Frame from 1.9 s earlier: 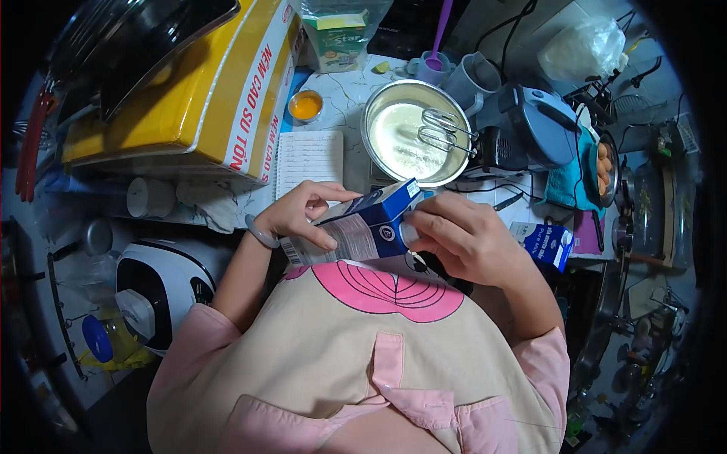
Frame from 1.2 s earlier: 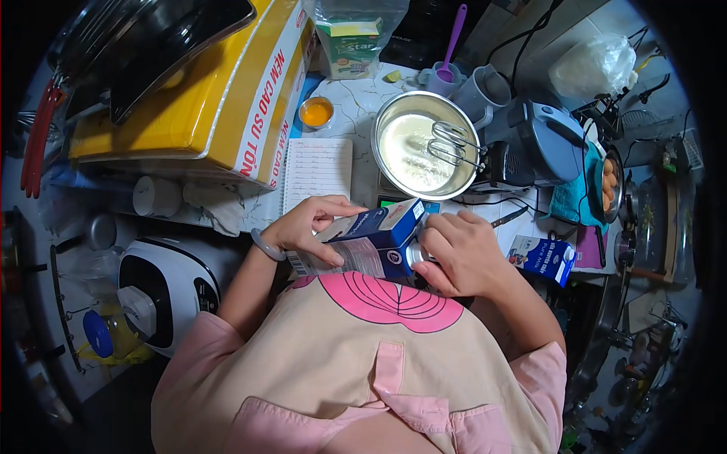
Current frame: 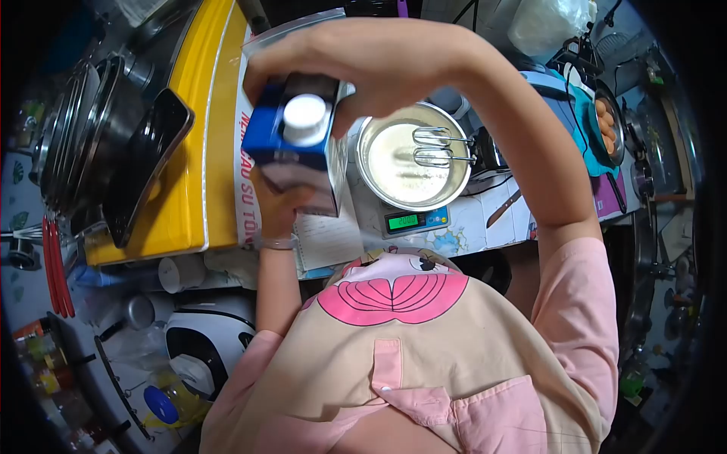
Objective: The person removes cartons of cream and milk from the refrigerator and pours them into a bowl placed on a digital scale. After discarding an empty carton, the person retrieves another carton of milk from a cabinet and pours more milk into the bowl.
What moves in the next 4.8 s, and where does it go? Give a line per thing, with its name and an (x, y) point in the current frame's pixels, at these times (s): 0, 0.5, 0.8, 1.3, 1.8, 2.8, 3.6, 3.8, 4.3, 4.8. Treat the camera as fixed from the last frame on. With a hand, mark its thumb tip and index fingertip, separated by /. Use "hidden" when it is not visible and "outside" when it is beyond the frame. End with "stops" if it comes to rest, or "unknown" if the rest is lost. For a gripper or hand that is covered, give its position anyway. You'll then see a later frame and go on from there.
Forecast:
dark blue and white cream carton: (298, 142) (307, 92) (296, 105) stops
blue Pure Milk carton: (563, 226) (563, 226) (563, 226) (563, 226) (563, 226) (501, 280) (376, 290) (355, 298) (357, 260) (354, 293)
white milk carton cap: (586, 218) (586, 218) (586, 218) (586, 218) (586, 218) (509, 290) (396, 310) (367, 313) hidden hidden
white cream carton cap: (304, 115) (285, 87) (271, 92) stops
left hand: (304, 189)/(273, 147) (335, 206)/(326, 184) (341, 210)/(336, 191) (340, 227)/(338, 217) (376, 264)/(377, 256) (425, 282)/(427, 254) (354, 289)/(343, 278) (358, 294)/(345, 278) (370, 285)/(332, 267) (364, 299)/(358, 265)
right hand: (333, 128)/(249, 96) (314, 88)/(294, 58) (324, 101)/(312, 69) (580, 222)/(584, 221) (440, 252)/(438, 220) (511, 300)/(526, 254) (373, 306)/(404, 292) (367, 324)/(391, 298) (354, 265)/(393, 264) (368, 320)/(387, 289)

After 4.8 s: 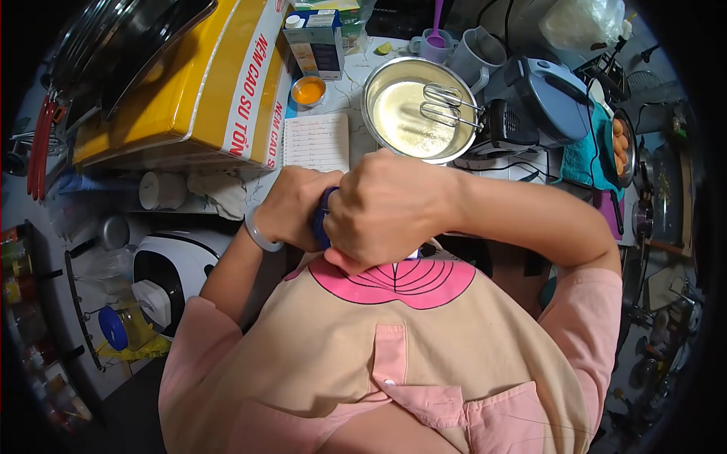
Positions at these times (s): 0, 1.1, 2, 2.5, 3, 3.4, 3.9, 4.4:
blue Pure Milk carton: (329, 218) (347, 183) (293, 201) (299, 210) (323, 130) (296, 146) (291, 162) (316, 124)
white milk carton cap: hidden hidden (254, 184) (380, 193) (441, 201) (467, 205) (474, 197) hidden
left hand: (339, 232)/(341, 192) (294, 177)/(264, 116) (270, 209)/(237, 149) (296, 204)/(264, 147) (310, 188)/(289, 153) (309, 164)/(270, 144) (314, 201)/(306, 163) (345, 157)/(305, 108)
right hand: (338, 244)/(367, 213) (264, 160)/(288, 125) (271, 175)/(249, 165) (281, 177)/(267, 151) (322, 202)/(289, 192) (460, 211)/(462, 201) (468, 203)/(474, 193) (455, 193)/(464, 181)

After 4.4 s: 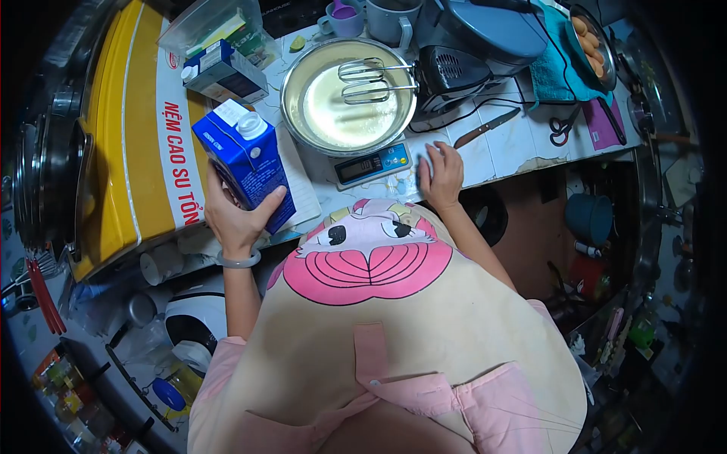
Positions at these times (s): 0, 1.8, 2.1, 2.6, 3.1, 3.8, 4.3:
blue Pure Milk carton: (247, 162) (185, 188) (200, 179) (210, 166) (210, 164) (249, 134) (259, 113)
left hand: (279, 187)/(226, 156) (224, 214)/(177, 184) (240, 204)/(196, 175) (247, 189)/(204, 164) (247, 190)/(203, 165) (259, 168)/(205, 118) (251, 145)/(217, 86)
right hand: (425, 160)/(428, 145) (399, 178)/(396, 160) (400, 178)/(396, 160) (399, 178)/(397, 161) (400, 179)/(397, 161) (400, 179)/(397, 160) (405, 176)/(405, 153)

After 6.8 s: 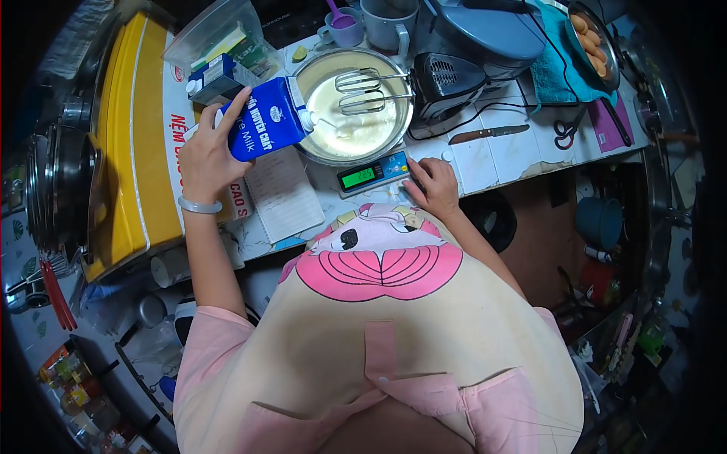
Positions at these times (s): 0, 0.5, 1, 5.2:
blue Pure Milk carton: (259, 121) (259, 118) (254, 120) (245, 115)
left hand: (244, 154)/(245, 89) (242, 150)/(239, 111) (240, 151)/(238, 114) (232, 142)/(235, 110)

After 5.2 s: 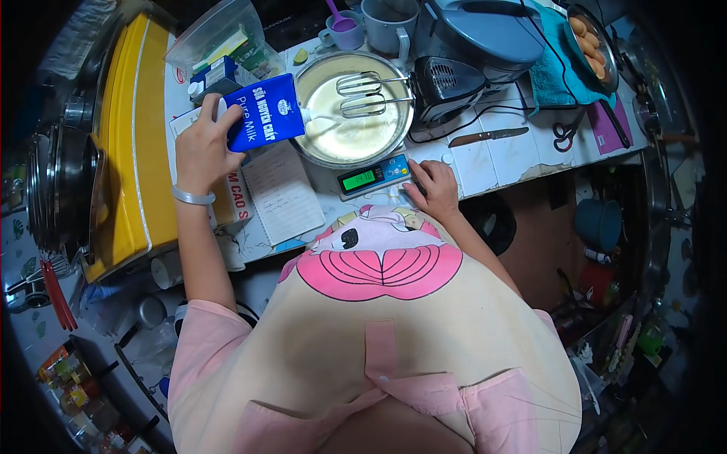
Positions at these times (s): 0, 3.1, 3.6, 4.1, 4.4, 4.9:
blue Pure Milk carton: (248, 117) (261, 109) stops
left hand: (235, 144)/(238, 112) (247, 132)/(261, 102) stops

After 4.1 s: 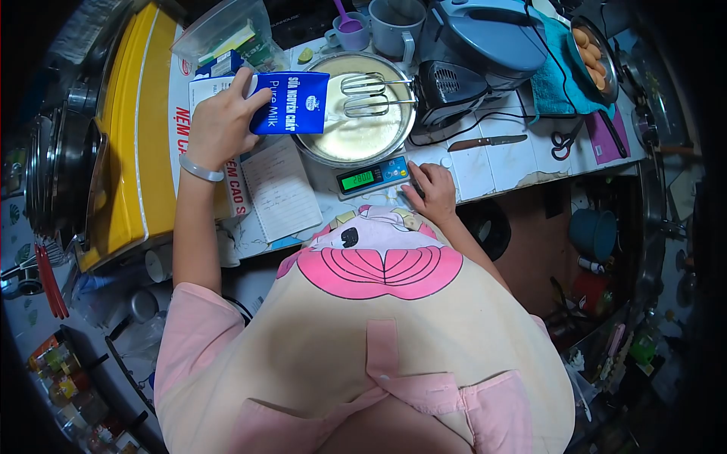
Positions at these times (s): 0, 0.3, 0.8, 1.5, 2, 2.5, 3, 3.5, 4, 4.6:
blue Pure Milk carton: (264, 103) (264, 103) (265, 103) (263, 104) (263, 103) (263, 103) (266, 101) (272, 96) (284, 70) (284, 55)

